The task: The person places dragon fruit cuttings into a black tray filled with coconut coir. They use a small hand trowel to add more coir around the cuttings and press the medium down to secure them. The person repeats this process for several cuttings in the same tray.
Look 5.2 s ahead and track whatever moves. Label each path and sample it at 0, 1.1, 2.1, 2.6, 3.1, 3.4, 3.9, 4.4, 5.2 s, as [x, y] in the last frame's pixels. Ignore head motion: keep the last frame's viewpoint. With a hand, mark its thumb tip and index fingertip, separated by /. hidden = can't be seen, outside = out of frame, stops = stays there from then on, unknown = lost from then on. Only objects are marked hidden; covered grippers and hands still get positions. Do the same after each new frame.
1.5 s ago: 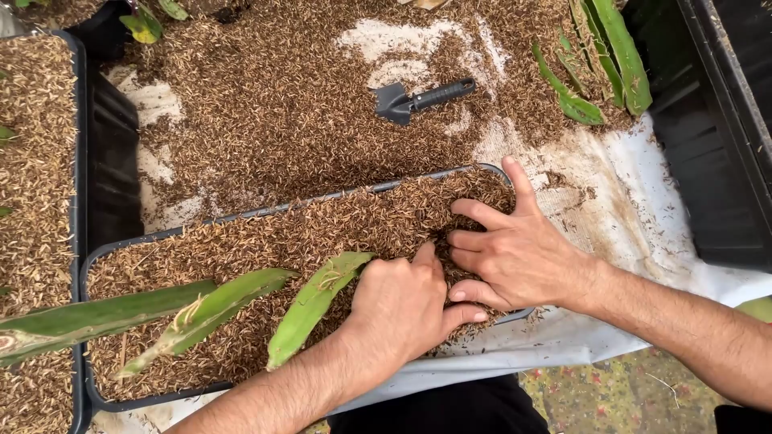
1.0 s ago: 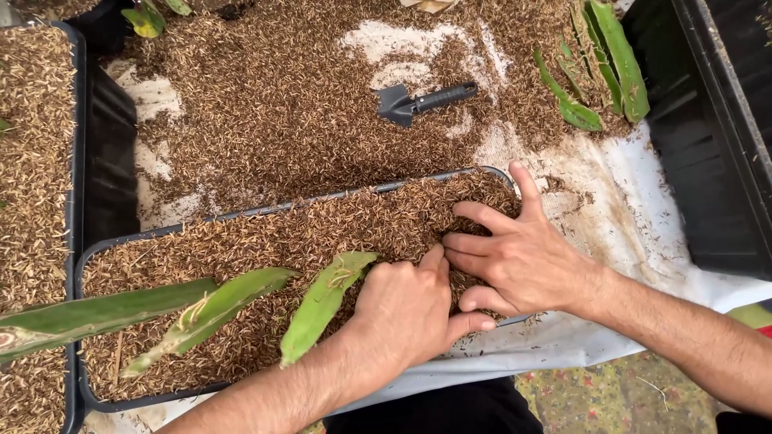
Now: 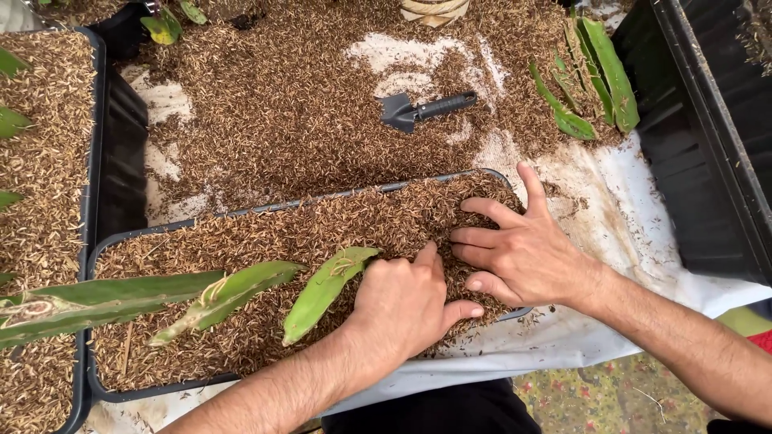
green dragon fruit cutting: [612, 72] [612, 72] [611, 52] [610, 50] [617, 39] [596, 41] [584, 28] [624, 95] [523, 227]
left hand: [485, 315]/[410, 300] [585, 139]/[567, 145] [591, 77]/[574, 89] [590, 89]/[574, 102] [583, 95]/[567, 104] [579, 89]/[566, 95] [590, 47]/[571, 30] [563, 176]/[574, 112] [481, 245]/[483, 224]
right hand: [466, 290]/[461, 252] [574, 120]/[574, 101] [607, 92]/[619, 89] [607, 77]/[614, 83] [626, 68]/[628, 72] [613, 69]/[616, 74] [594, 65]/[583, 68] [671, 160]/[624, 57] [586, 211]/[510, 239]

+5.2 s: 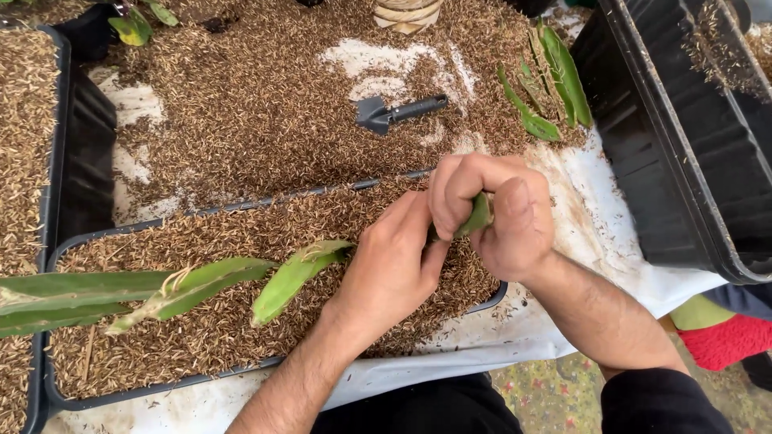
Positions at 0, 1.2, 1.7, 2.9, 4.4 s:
green dragon fruit cutting: [475, 215] [448, 238] [447, 240] [444, 237] [449, 229]
left hand: [443, 237]/[444, 216] [434, 257]/[434, 218] [428, 253]/[438, 212] [430, 255]/[435, 212] [433, 251]/[435, 201]
right hand: [514, 188]/[460, 224] [552, 219]/[500, 155] [452, 277]/[448, 230] [488, 292]/[465, 233] [439, 337]/[429, 290]

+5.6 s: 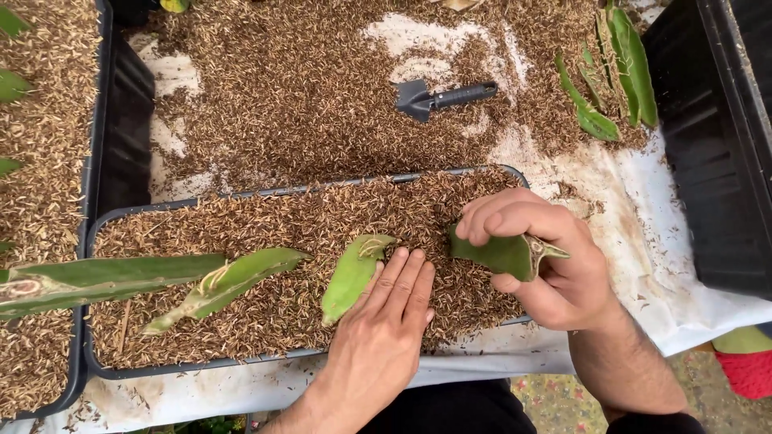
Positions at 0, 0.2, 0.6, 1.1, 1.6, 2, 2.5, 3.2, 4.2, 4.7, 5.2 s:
green dragon fruit cutting: [498, 251] [495, 253] [496, 255] [500, 245] [501, 241] [501, 232] stops
left hand: [431, 314]/[429, 266] [438, 315]/[437, 274] [443, 307]/[440, 269] [453, 313]/[457, 275] [453, 310]/[447, 270] [433, 311]/[454, 276] [453, 311]/[463, 272] [467, 322]/[457, 278] [449, 305]/[422, 255] [458, 310]/[430, 257] [462, 291]/[434, 244]
right hand: [500, 278]/[494, 230] [501, 282]/[491, 231] [503, 280]/[497, 225] [509, 274]/[498, 210] [541, 279]/[540, 174] [490, 272]/[494, 244] [492, 266]/[498, 239] [477, 302]/[500, 254] [395, 230]/[356, 153] [413, 217]/[377, 166] [414, 209]/[395, 164]

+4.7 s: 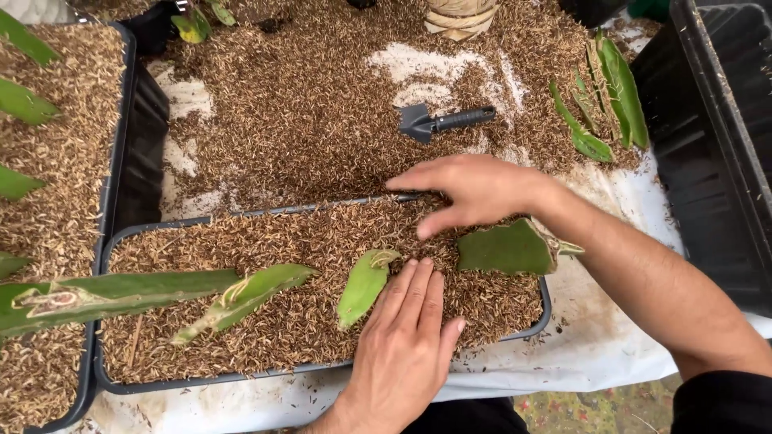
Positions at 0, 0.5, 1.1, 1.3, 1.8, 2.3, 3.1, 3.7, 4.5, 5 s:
left hand: [467, 325]/[439, 273] [470, 306]/[442, 260] [479, 301]/[449, 252] [477, 298]/[454, 244] [472, 299]/[451, 249] [472, 295]/[450, 254] [477, 292]/[452, 243] [480, 283]/[442, 242] [471, 296]/[452, 250] [471, 296]/[451, 257]
right hand: [422, 235]/[387, 186] [423, 227]/[403, 183] [436, 213]/[435, 186] [467, 215]/[453, 181] [482, 212]/[470, 176] [477, 234]/[478, 178] [482, 218]/[479, 169] [445, 226]/[461, 182] [487, 243]/[482, 181] [490, 256]/[483, 185]

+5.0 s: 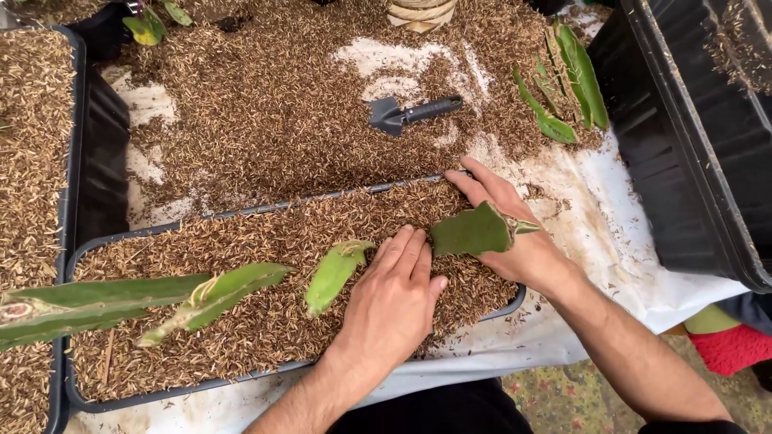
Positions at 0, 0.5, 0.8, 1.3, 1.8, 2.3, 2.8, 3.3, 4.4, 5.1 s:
small black hand trowel: [405, 115] [405, 115] [405, 115] [405, 115] [403, 108] [397, 116] [410, 106] [497, 155] [459, 80] [383, 109]
left hand: [446, 282]/[425, 246] [439, 289]/[424, 255] [441, 284]/[426, 247] [440, 283]/[429, 248] [439, 275]/[428, 236] [443, 274]/[427, 236] [433, 274]/[427, 234] [420, 273]/[419, 234] [421, 278]/[424, 234] [421, 268]/[423, 231]
right hand: [463, 243]/[450, 173] [459, 272]/[452, 232] [460, 264]/[449, 233] [459, 270]/[447, 225] [441, 107]/[427, 90] [412, 125]/[402, 130] [432, 119]/[412, 123] [516, 172]/[499, 138] [470, 97]/[474, 86] [391, 120]/[385, 118]

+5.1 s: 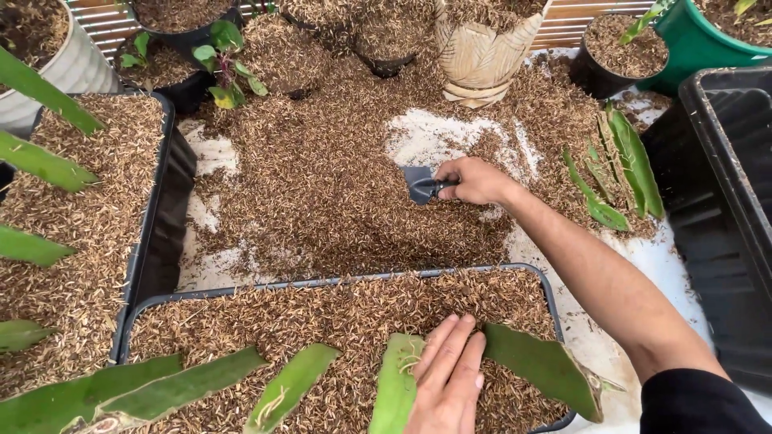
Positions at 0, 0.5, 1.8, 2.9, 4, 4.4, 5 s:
small black hand trowel: [437, 184] [453, 188] [539, 214] [506, 232] stops
left hand: [473, 370]/[479, 332] [484, 377]/[479, 328] [484, 383]/[479, 333] [496, 385]/[479, 317] [498, 396]/[498, 355] [516, 382]/[485, 298] [520, 363]/[476, 281]
right hand: [443, 195]/[437, 191] [472, 197]/[464, 197] [554, 235]/[558, 203] [556, 348]/[510, 318] [560, 374]/[550, 355] [516, 399]/[492, 306] [530, 366]/[467, 307]

